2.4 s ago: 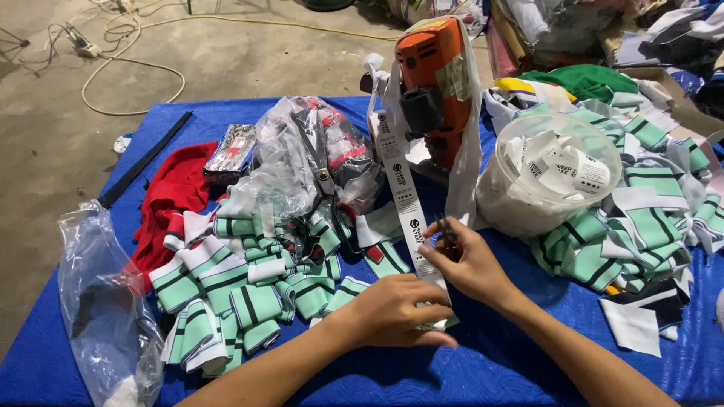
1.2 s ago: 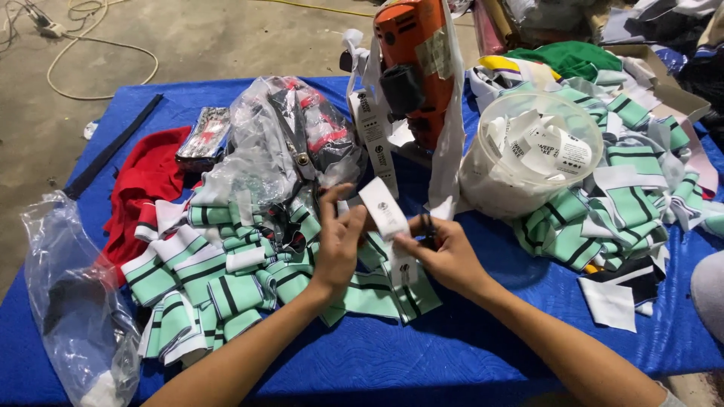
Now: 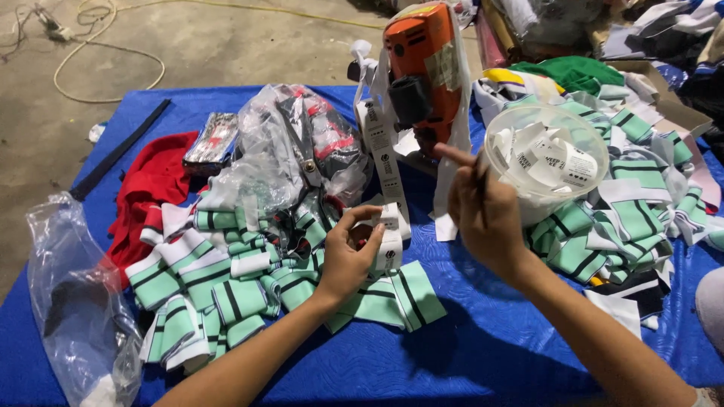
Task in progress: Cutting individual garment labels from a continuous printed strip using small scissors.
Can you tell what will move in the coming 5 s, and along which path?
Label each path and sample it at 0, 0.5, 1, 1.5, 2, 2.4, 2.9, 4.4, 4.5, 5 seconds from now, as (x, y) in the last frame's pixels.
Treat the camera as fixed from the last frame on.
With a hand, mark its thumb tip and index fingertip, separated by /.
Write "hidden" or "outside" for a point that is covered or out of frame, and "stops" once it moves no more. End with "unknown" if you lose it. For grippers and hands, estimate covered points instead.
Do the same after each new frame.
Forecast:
white printed label strip: (390, 220) (393, 223) (399, 222) (407, 230) (399, 230) (398, 234) (393, 226) (396, 222) (396, 214) (396, 222)
small black thread snips: (478, 179) (460, 194) (456, 215) (434, 230) (430, 242) (428, 249) (426, 249) (433, 256) (431, 259) (428, 262)
left hand: (381, 227)/(383, 210) (397, 232)/(391, 201) (402, 241)/(394, 202) (407, 241)/(407, 214) (401, 235)/(400, 210) (399, 234)/(397, 211) (395, 230)/(391, 198) (390, 231)/(387, 203) (388, 228)/(384, 201) (392, 235)/(397, 210)
right hand: (441, 194)/(422, 201) (449, 192)/(424, 204) (445, 214)/(418, 228) (411, 241)/(412, 247) (409, 251)/(408, 253) (408, 255)/(408, 254) (408, 257)/(404, 253) (413, 263)/(408, 257) (409, 266)/(404, 260) (429, 267)/(415, 265)

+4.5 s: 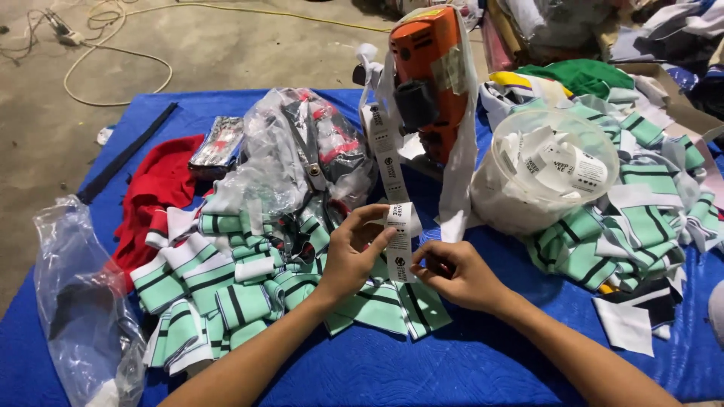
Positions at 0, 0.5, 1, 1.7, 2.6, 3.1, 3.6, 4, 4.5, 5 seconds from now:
white printed label strip: (402, 219) (402, 227) (406, 231) (411, 229) (367, 188) (357, 189) (352, 190) (377, 203) (409, 225) (405, 222)
small black thread snips: (437, 265) (434, 268) (432, 271) (440, 247) (420, 249) (421, 252) (424, 251) (439, 242) (451, 228) (446, 233)
left hand: (393, 233)/(389, 206) (397, 240)/(403, 215) (401, 246)/(408, 215) (407, 243)/(408, 212) (371, 208)/(350, 160) (360, 197)/(334, 153) (349, 193)/(324, 155) (378, 216)/(364, 175) (404, 246)/(397, 203) (400, 241)/(397, 208)
right hand: (415, 272)/(409, 265) (436, 273)/(421, 271) (431, 264)/(418, 262) (417, 251)/(417, 253) (397, 257)/(391, 256) (400, 259)/(394, 258) (402, 260)/(396, 260) (412, 244)/(411, 249) (417, 231)/(419, 227) (415, 236)/(417, 234)

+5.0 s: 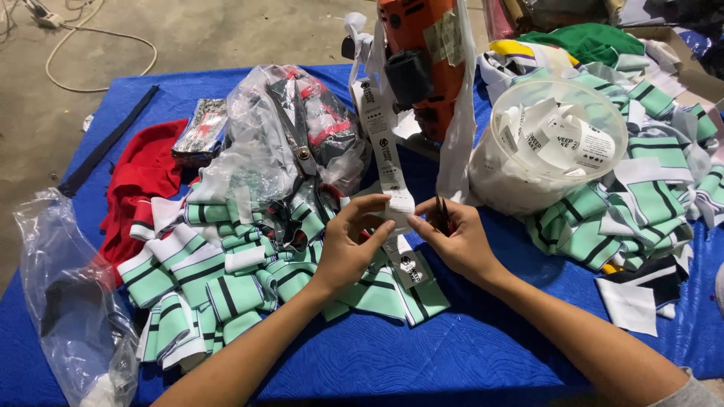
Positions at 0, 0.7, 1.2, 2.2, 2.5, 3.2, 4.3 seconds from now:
white printed label strip: (399, 206) (405, 200) (398, 204) (394, 215) (395, 213) (402, 215) (420, 214)
small black thread snips: (442, 216) (459, 194) (444, 223) (436, 216) (444, 218) (457, 217) (476, 190)
left hand: (394, 226)/(390, 192) (395, 239)/(387, 181) (399, 228)/(385, 182) (383, 214)/(373, 185) (389, 224)/(372, 179) (402, 248)/(395, 192) (414, 284)/(397, 189)
right hand: (410, 221)/(412, 218) (440, 182)/(427, 186) (413, 218)/(411, 215) (404, 223)/(408, 217) (407, 222)/(408, 215) (412, 222)/(409, 200) (434, 189)/(435, 164)

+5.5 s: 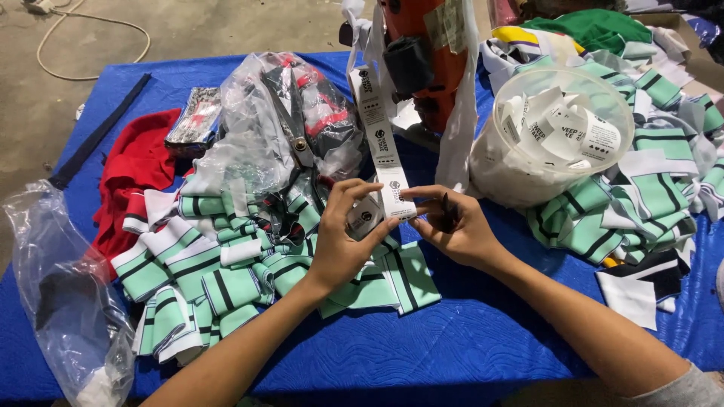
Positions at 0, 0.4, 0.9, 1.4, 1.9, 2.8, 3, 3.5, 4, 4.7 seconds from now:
white printed label strip: (394, 192) (392, 195) (400, 209) (395, 209) stops
small black thread snips: (448, 210) (445, 223) (463, 242) (455, 233) (470, 254) (462, 235) (464, 235) (463, 232) (466, 232) (459, 237)
left hand: (396, 221)/(380, 184) (391, 214)/(394, 203) (404, 245)/(409, 243) (399, 231)/(404, 224) (410, 263)/(407, 255) (398, 238)/(403, 226) (398, 239)/(403, 227) (395, 233)/(401, 224) (395, 235)/(400, 221) (401, 238)/(407, 232)
right hand: (407, 219)/(398, 190) (410, 224)/(401, 200) (414, 246)/(414, 236) (412, 234)/(412, 231) (423, 256)/(423, 254) (416, 240)/(417, 235) (418, 239)/(417, 234) (417, 235)/(419, 231) (420, 234)/(420, 230) (413, 240)/(414, 235)

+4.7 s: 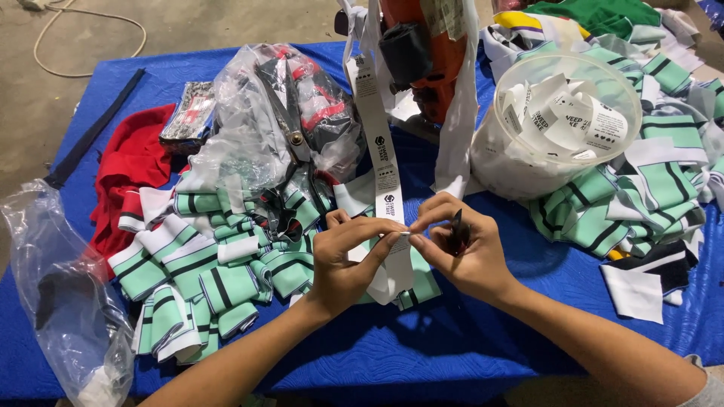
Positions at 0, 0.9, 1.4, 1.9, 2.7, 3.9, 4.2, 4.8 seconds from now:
small black thread snips: (457, 234) (447, 225) (451, 215) (450, 214) (447, 223) (445, 218) stops
left hand: (398, 236)/(404, 230) (393, 221)/(402, 217) (387, 214)/(397, 208) (381, 211)/(394, 206) (376, 212)/(390, 209) (384, 214)/(392, 211) (392, 222)/(395, 208) (391, 216)/(402, 211)
right hand: (411, 237)/(412, 231) (407, 227)/(402, 225) (407, 220)/(406, 218) (406, 217)/(404, 216) (406, 225)/(406, 226) (407, 219)/(407, 220) stops

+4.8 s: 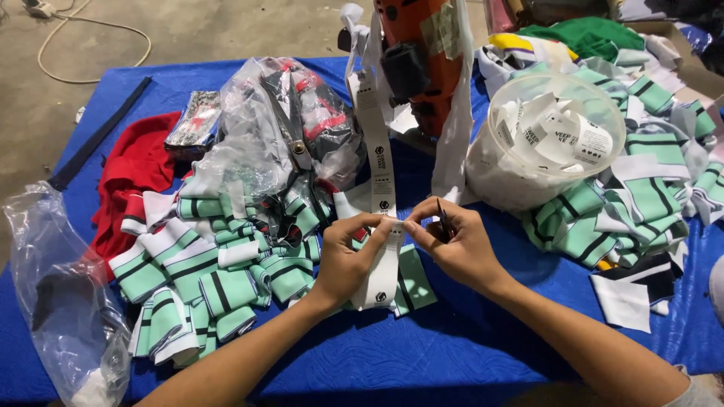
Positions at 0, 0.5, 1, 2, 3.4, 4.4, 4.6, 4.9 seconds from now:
white printed label strip: (388, 224) (387, 220) (375, 207) (375, 210) (382, 216) stops
small black thread snips: (443, 223) (442, 224) (423, 206) (410, 213) stops
left hand: (391, 223)/(401, 219) (388, 223)/(399, 218) (366, 206)/(372, 201) (366, 205)/(373, 201) (385, 217)/(388, 212) (387, 219)/(389, 212) (384, 217)/(385, 211) (388, 221)/(390, 215)
right hand: (406, 225)/(408, 227) (406, 227)/(406, 230) (422, 216)/(399, 204) (414, 224)/(410, 193) (412, 225)/(405, 196) stops

